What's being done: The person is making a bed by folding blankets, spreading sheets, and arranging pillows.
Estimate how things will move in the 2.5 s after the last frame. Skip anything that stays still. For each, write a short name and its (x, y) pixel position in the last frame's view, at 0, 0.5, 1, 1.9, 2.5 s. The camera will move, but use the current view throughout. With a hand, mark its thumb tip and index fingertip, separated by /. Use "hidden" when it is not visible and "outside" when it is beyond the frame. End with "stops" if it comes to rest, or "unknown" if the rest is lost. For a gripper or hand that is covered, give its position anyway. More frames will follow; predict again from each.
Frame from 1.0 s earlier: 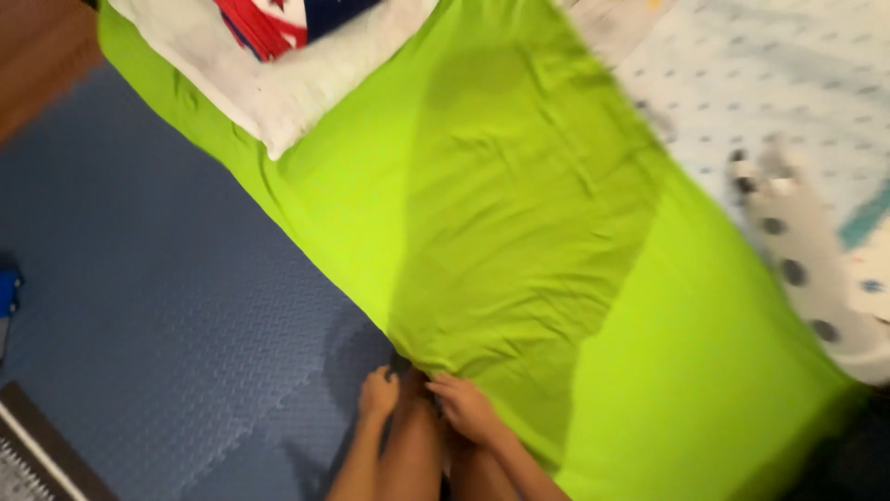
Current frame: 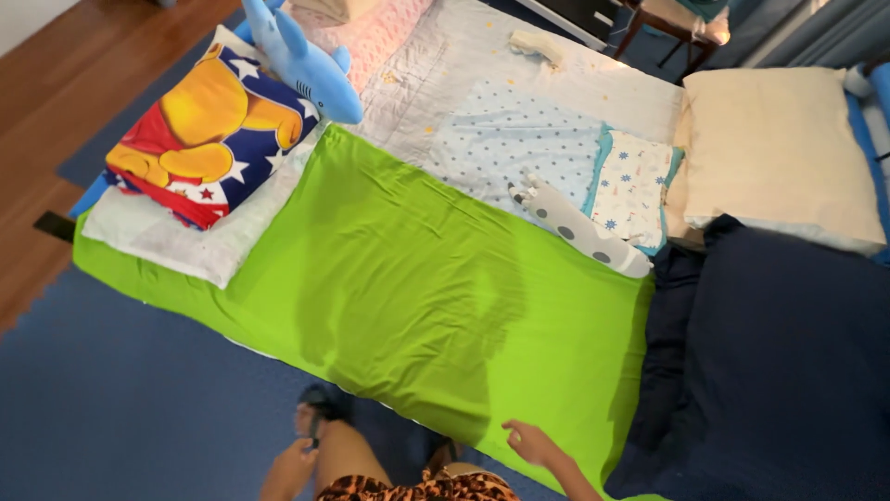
left hand: (318, 448)/(312, 435) outside outside outside outside
right hand: (508, 432)/(502, 422) (330, 408)/(326, 397) (103, 483)/(87, 479) outside outside

